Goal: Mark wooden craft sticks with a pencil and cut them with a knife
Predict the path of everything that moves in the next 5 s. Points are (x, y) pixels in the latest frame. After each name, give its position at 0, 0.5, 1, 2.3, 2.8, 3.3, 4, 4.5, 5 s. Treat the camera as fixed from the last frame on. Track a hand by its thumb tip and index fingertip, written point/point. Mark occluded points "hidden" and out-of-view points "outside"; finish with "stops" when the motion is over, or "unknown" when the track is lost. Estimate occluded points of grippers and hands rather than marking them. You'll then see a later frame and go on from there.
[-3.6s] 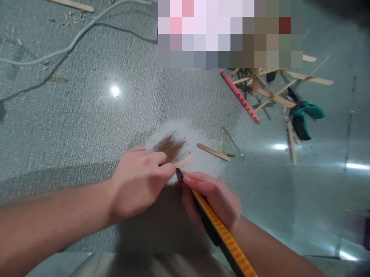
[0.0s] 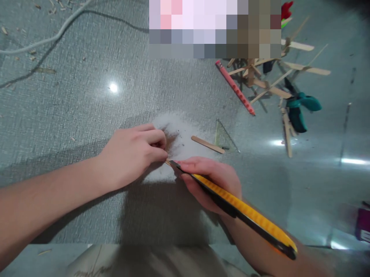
yellow and black utility knife: (234, 206) (231, 208) (218, 221) (328, 164) (213, 155) (191, 146) (205, 159) stops
notched wooden craft stick: (168, 162) (167, 162) (166, 162) (179, 162) (184, 170) (193, 171) (180, 147) (183, 158) (185, 164)
plain wooden craft stick: (208, 145) (208, 145) (208, 145) (208, 145) (208, 145) (226, 144) (257, 144) (221, 227) (208, 221)
left hand: (159, 151)/(162, 161) (162, 155)/(161, 161) (162, 154)/(161, 160) (166, 157)/(172, 155) (175, 183)/(174, 183) (181, 184)/(171, 181) (176, 167)/(174, 153) (181, 179)/(184, 164) (185, 184)/(184, 174)
right hand: (184, 174)/(180, 174) (182, 173)/(177, 173) (176, 175)/(173, 175) (233, 149)/(250, 142) (192, 182)/(201, 166) (210, 140)/(204, 136) (240, 154)/(243, 142) (203, 226)/(192, 225) (194, 213)/(183, 222)

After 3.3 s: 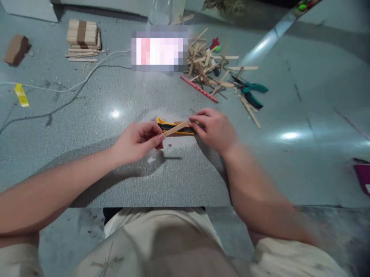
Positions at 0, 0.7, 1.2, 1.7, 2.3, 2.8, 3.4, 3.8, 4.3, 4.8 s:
notched wooden craft stick: (172, 131) (163, 122) (166, 127) (167, 129) (164, 128) (166, 130) (166, 129) (161, 123) (157, 125) (162, 126)
plain wooden craft stick: (192, 118) (209, 112) (190, 152) (182, 150) (179, 149) (185, 151) (191, 135) (185, 141) (181, 140) (179, 141)
left hand: (166, 140)/(162, 142) (163, 134)/(162, 128) (167, 139)/(168, 132) (169, 140)/(170, 137) (166, 139)/(165, 138) (167, 142)/(167, 140) (169, 134)/(166, 131) (165, 127)/(173, 126) (166, 133)/(172, 123) (168, 141)/(167, 131)
right hand: (190, 123)/(187, 123) (204, 122)/(202, 113) (180, 154)/(172, 152) (175, 151)/(164, 145) (172, 152)/(163, 147) (177, 149)/(171, 147) (185, 138)/(183, 135) (177, 143)/(182, 144) (176, 141)/(172, 137) (175, 143)/(167, 136)

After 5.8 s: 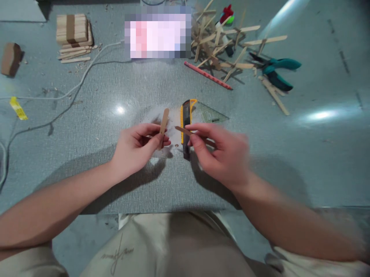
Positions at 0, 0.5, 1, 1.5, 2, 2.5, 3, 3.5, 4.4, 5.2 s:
notched wooden craft stick: (163, 129) (168, 146) (172, 152) (175, 154) (173, 154) (173, 154) (174, 154) (177, 154) (176, 156) (174, 140)
plain wooden craft stick: (195, 137) (207, 132) (208, 130) (208, 130) (208, 130) (208, 130) (208, 130) (208, 130) (208, 130) (204, 129)
left hand: (166, 137)/(168, 134) (169, 160)/(165, 155) (167, 166)/(167, 166) (167, 166)/(174, 164) (171, 167)/(171, 165) (170, 167)/(170, 166) (167, 168)/(167, 169) (171, 164)/(178, 165) (167, 165)/(170, 170) (177, 159)/(174, 132)
right hand: (192, 137)/(184, 131) (196, 133)/(188, 130) (174, 154)/(168, 154) (174, 151)/(172, 150) (174, 152)/(172, 153) (175, 153)/(171, 154) (175, 157)/(172, 160) (176, 153)/(177, 154) (177, 158)/(176, 164) (205, 131)/(201, 128)

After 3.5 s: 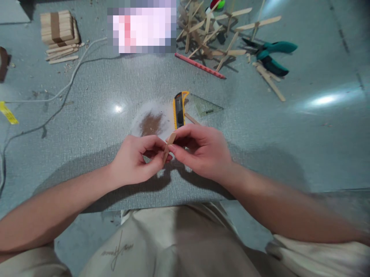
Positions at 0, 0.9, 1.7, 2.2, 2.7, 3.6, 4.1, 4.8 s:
notched wooden craft stick: (168, 148) (167, 150) (165, 135) (153, 132) (152, 132) (155, 129) (156, 127) (157, 125)
plain wooden craft stick: (195, 122) (195, 122) (195, 122) (202, 125) (215, 112) (156, 137) stops
left hand: (164, 159)/(170, 160) (160, 161)/(162, 165) (169, 154)/(165, 127) (153, 128)/(150, 130) (146, 128)/(147, 132) (147, 131)/(154, 133) (149, 132)/(155, 131) (150, 129)/(156, 130)
right hand: (167, 147)/(167, 148) (168, 153)/(167, 158) (197, 124)/(193, 121) (207, 128)/(204, 129) (206, 122)/(205, 115) (162, 145)/(157, 147) (163, 144)/(159, 148) (162, 142)/(161, 147)

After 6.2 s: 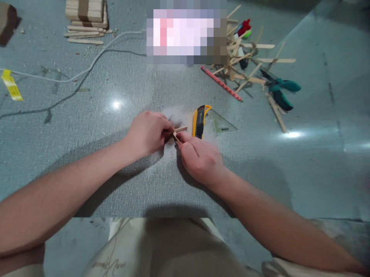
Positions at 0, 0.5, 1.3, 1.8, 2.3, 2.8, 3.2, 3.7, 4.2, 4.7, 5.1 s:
notched wooden craft stick: (175, 130) (172, 127) (189, 137) (195, 155) (196, 155) (194, 155) (192, 152) (191, 150) (195, 152) (195, 154) (197, 155)
plain wooden craft stick: (179, 141) (180, 140) (242, 131) stops
left hand: (167, 133)/(173, 135) (167, 132)/(170, 134) (185, 141)/(188, 140) (181, 162)/(185, 168) (188, 158)/(193, 157) (187, 154)/(188, 154) (185, 145)/(184, 150) (165, 116)/(165, 116) (184, 145)/(197, 140) (185, 161)/(189, 159) (187, 162)/(194, 160)
right hand: (179, 146)/(177, 153) (180, 146)/(178, 151) (238, 120)/(249, 123) (205, 164)/(201, 166) (198, 165)/(196, 165) (199, 166)/(192, 166) (196, 161)/(193, 165) (200, 158)/(201, 160) (204, 158)/(205, 160) stops

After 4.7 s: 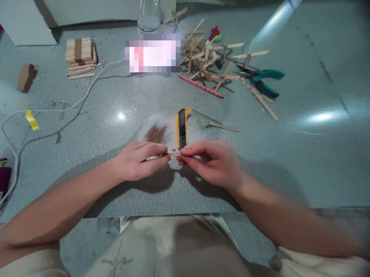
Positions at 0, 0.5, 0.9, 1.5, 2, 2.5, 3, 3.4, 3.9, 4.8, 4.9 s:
yellow and black utility knife: (182, 133) (182, 133) (182, 133) (187, 140) (195, 147) (188, 148) (187, 150) (187, 150) (186, 152) (188, 152) (190, 151)
notched wooden craft stick: (173, 154) (175, 155) (173, 153) (161, 132) (160, 128) (165, 131) (164, 131) (164, 132) (163, 130) (161, 128) (159, 125)
left hand: (166, 161)/(168, 159) (167, 162)/(172, 159) (171, 155)/(173, 153) (163, 141)/(161, 138) (158, 137)/(161, 135) (162, 142)/(163, 143) (162, 142)/(164, 143) (163, 142)/(165, 142) (163, 142)/(164, 142) (160, 136)/(160, 136) (160, 133)/(158, 132)
right hand: (181, 157)/(181, 160) (182, 157)/(180, 160) (188, 150)/(178, 148) (197, 133)/(190, 134) (194, 155)/(183, 139) (188, 154)/(173, 131) (186, 153)/(172, 131) (184, 153)/(172, 134) (181, 155)/(170, 135) (184, 156)/(172, 133) (187, 155)/(174, 133)

